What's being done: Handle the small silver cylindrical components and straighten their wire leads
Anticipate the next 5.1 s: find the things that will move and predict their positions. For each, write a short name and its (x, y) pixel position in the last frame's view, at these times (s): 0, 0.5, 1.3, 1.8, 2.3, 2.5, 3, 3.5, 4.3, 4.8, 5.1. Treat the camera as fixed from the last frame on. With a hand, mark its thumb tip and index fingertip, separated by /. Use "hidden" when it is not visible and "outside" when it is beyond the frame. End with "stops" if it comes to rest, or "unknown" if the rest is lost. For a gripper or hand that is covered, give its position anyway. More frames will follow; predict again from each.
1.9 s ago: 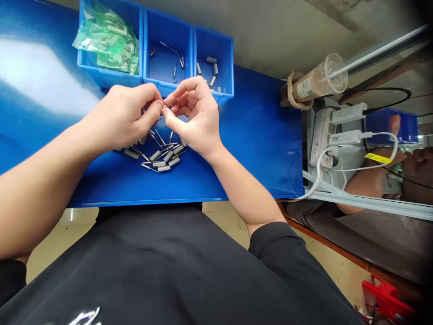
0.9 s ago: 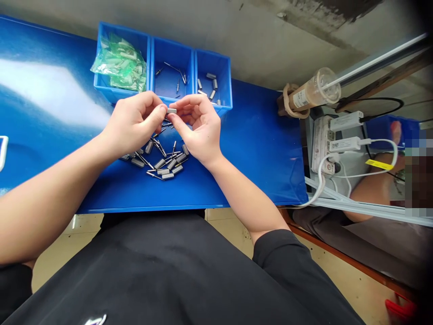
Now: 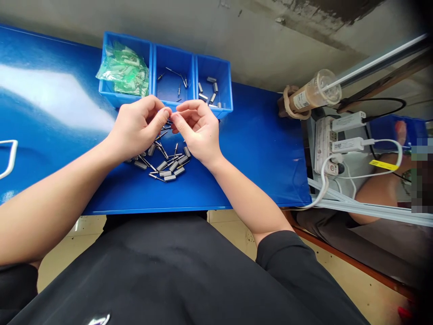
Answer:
left hand: (169, 110)/(166, 119) (172, 119)/(172, 113) (170, 119)/(170, 112) (171, 112)/(167, 123) (172, 117)/(169, 121) (169, 113)/(167, 121) (169, 113)/(165, 123) (170, 124)/(173, 113) (171, 117)/(170, 109) (171, 114)/(167, 117) (170, 115)/(168, 115)
right hand: (168, 114)/(172, 110) (175, 109)/(172, 111) (171, 111)/(168, 111) (172, 113)/(166, 111) (175, 112)/(168, 111) (172, 116)/(166, 112) (168, 118)/(163, 113) (170, 114)/(170, 100) (173, 112)/(168, 110) stops

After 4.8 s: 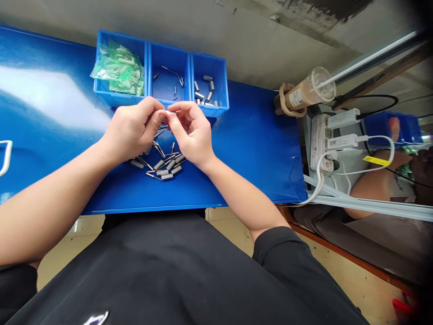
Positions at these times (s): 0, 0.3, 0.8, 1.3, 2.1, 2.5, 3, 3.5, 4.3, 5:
left hand: (167, 114)/(163, 117) (166, 115)/(164, 115) (169, 118)/(165, 112) (167, 115)/(164, 117) (166, 117)/(167, 116) (166, 118)/(166, 117) (165, 120)/(165, 118) (165, 121)/(165, 119) (165, 124)/(162, 125) (165, 126)/(161, 129)
right hand: (167, 114)/(164, 111) (167, 112)/(164, 111) (169, 111)/(164, 112) (170, 111)/(164, 112) (171, 111)/(166, 112) (170, 111)/(165, 113) (168, 110)/(164, 114) (167, 112)/(165, 116) (165, 115)/(166, 121) (166, 119)/(167, 123)

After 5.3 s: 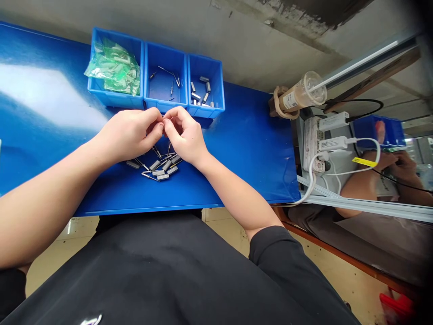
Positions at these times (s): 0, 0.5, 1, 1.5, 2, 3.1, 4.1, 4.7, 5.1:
left hand: (161, 126)/(157, 129) (160, 127)/(156, 130) (161, 126)/(155, 130) (160, 128)/(158, 131) (161, 129)/(158, 133) (159, 131)/(157, 136) (159, 134)/(158, 133) stops
right hand: (162, 119)/(164, 123) (162, 119)/(164, 124) (161, 120)/(163, 124) (161, 120)/(163, 125) (161, 122)/(163, 126) (161, 126)/(163, 128) (162, 129)/(161, 129) stops

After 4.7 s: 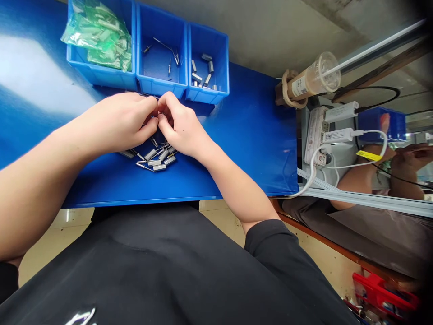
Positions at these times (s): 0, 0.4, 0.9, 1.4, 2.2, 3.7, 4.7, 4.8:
small silver cylindrical component with wire leads: (158, 110) (158, 112) (158, 113) (158, 113) (158, 113) (154, 121) stops
left hand: (156, 119)/(152, 119) (156, 121)/(152, 121) (158, 125)/(157, 121) (157, 125)/(155, 122) (156, 121)/(150, 123) (147, 124)/(145, 120) stops

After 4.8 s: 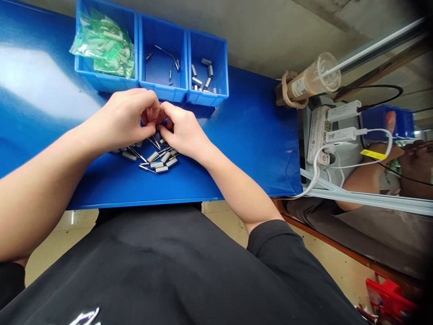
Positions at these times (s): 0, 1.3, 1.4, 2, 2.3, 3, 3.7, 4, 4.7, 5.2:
small silver cylindrical component with wire leads: (156, 125) (160, 106) (161, 105) (159, 103) (159, 103) (155, 105) (158, 101) stops
left hand: (150, 125)/(152, 119) (161, 109)/(156, 96) (161, 108)/(156, 95) (152, 106)/(157, 91) (156, 105)/(158, 89) (149, 96)/(156, 88) (156, 100)/(159, 86) (154, 99)/(160, 87) (158, 100)/(160, 87) (161, 100)/(160, 90)
right hand: (162, 126)/(156, 122) (163, 103)/(160, 103) (164, 102)/(161, 102) (160, 99)/(161, 101) (160, 98)/(161, 101) (158, 101)/(156, 102) (162, 96)/(157, 105) (158, 98)/(155, 103) (161, 94)/(156, 102) (156, 101)/(155, 101)

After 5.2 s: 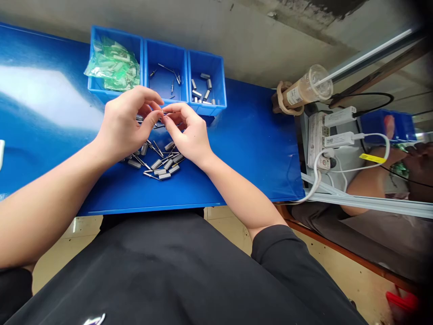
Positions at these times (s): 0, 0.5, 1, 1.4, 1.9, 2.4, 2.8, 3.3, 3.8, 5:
left hand: (164, 114)/(163, 104) (162, 112)/(160, 105) (163, 114)/(163, 107) (163, 113)/(162, 109) (161, 112)/(160, 112) (163, 108)/(157, 118) (161, 109)/(155, 120) (162, 111)/(159, 121) (163, 111)/(155, 123) (160, 117)/(153, 127)
right hand: (159, 114)/(158, 113) (155, 119)/(153, 117) (163, 111)/(159, 112) (166, 109)/(158, 107) (166, 109)/(160, 108) (165, 110)/(160, 113) (165, 108)/(160, 113) (163, 110)/(160, 115) (161, 113)/(159, 118) (159, 118)/(159, 123)

